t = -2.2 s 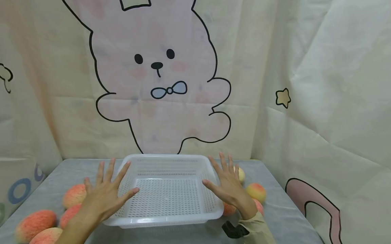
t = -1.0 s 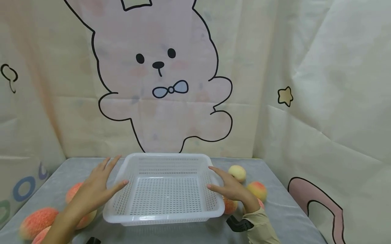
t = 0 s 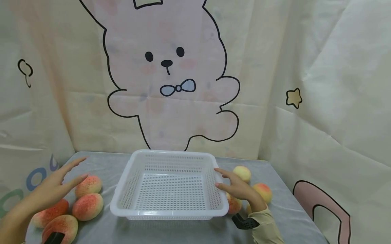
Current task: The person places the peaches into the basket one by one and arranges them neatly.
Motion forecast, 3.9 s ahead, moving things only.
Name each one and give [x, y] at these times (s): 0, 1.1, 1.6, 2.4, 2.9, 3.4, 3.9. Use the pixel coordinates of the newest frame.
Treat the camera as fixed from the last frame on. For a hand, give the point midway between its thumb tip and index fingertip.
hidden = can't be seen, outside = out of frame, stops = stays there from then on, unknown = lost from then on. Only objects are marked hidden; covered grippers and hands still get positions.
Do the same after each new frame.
deep pink peach: [51, 213] [51, 213] [51, 211] [67, 177] [99, 167] [122, 164] [139, 164]
left hand: [87, 167] [60, 206] [60, 208] [70, 172] [101, 165] [123, 162] [140, 163]

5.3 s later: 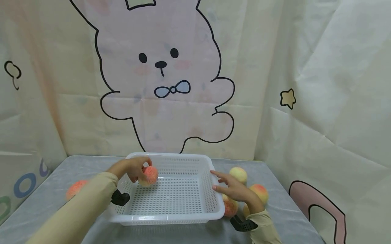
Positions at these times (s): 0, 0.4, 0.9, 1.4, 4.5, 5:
left hand: [151, 176] [149, 177] [153, 165] [148, 156] unknown

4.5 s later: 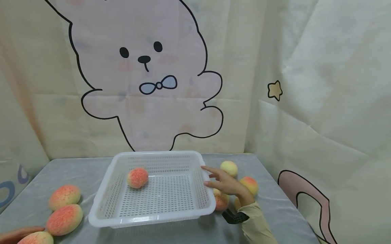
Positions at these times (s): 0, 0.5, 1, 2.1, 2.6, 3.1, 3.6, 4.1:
pink and yellow peach: [36, 239] hidden hidden [114, 180] [123, 185] [126, 189] [125, 191] [126, 194]

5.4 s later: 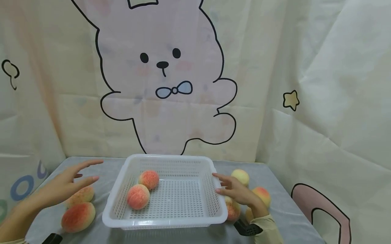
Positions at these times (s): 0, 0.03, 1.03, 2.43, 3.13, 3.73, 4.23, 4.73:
pink and yellow peach: [81, 196] [81, 196] [81, 196] [80, 174] [143, 163] [161, 169] [164, 169] [169, 171]
left hand: [103, 171] [99, 171] [76, 184] [83, 170] [146, 161] [166, 167] [171, 168] [173, 170]

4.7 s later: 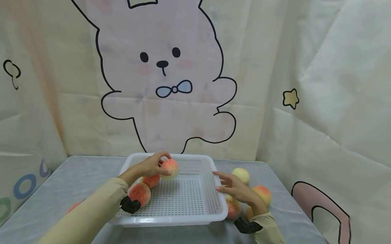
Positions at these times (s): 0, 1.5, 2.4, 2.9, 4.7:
pink and yellow peach: [169, 169] [168, 179] stops
pink and yellow peach: [75, 207] [75, 207] [75, 207] [75, 207] [83, 206]
left hand: [174, 169] [171, 169] [130, 156] [95, 181] [86, 203]

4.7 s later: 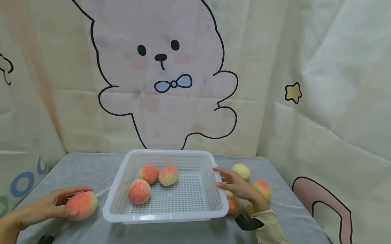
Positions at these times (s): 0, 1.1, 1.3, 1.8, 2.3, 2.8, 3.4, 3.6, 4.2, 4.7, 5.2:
pink and yellow peach: [81, 205] [86, 185] [89, 183] [102, 168] [122, 167] [138, 174] [149, 182] [152, 187] [154, 201] [153, 204] [153, 205]
left hand: [86, 200] [88, 181] [89, 178] [104, 165] [126, 164] [143, 171] [155, 181] [158, 185] [161, 199] [161, 206] [159, 207]

